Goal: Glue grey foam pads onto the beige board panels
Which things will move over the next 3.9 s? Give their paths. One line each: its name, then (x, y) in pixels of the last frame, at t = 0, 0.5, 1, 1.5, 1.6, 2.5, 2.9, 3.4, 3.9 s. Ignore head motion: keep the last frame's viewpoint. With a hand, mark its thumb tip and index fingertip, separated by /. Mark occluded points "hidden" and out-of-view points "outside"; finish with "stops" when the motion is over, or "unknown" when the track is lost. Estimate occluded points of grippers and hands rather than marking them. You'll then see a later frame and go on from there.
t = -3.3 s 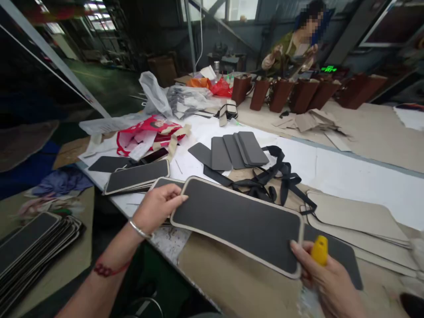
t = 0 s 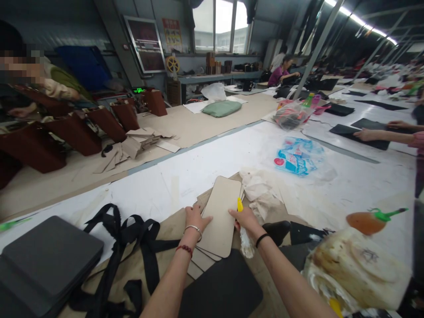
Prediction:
yellow-handled glue brush: (242, 216) (232, 201) (227, 212) (248, 256) (219, 314) (258, 270) (268, 317) (266, 309) outside
stack of beige board panels: (219, 221) (207, 200) (198, 217) (159, 261) outside outside outside outside outside
grey foam pad: (219, 293) (219, 293) (219, 293) (219, 293) outside (189, 257) stops
left hand: (210, 218)/(200, 208) (203, 204)/(200, 202) (195, 218)/(195, 211) (104, 316)/(114, 269) unknown
right hand: (230, 210)/(233, 216) (219, 200)/(223, 204) (220, 215)/(226, 217) (221, 276)/(226, 260) outside/(219, 310) (249, 279)/(256, 270) outside/(268, 317) (264, 317)/(270, 309) outside

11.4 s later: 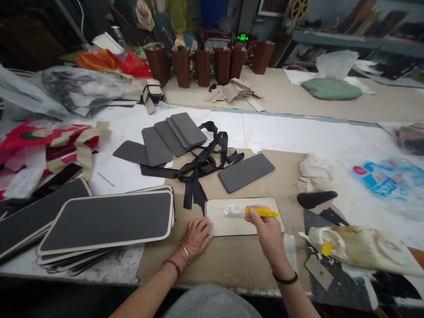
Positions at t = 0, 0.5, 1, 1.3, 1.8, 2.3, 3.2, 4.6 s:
yellow-handled glue brush: (253, 212) (246, 206) (293, 209) (277, 211) (254, 217) (247, 226) (262, 243) (287, 229)
right hand: (252, 209)/(251, 209) (243, 202)/(244, 204) (290, 205)/(289, 207) (273, 208)/(269, 205) (253, 218)/(248, 212) (246, 224)/(244, 222) (258, 245)/(253, 234) (279, 229)/(278, 226)

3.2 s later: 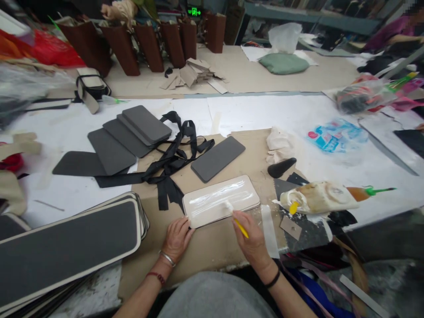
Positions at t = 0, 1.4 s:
yellow-handled glue brush: (237, 222) (259, 201)
right hand: (234, 224)/(229, 216) (252, 203)/(251, 201)

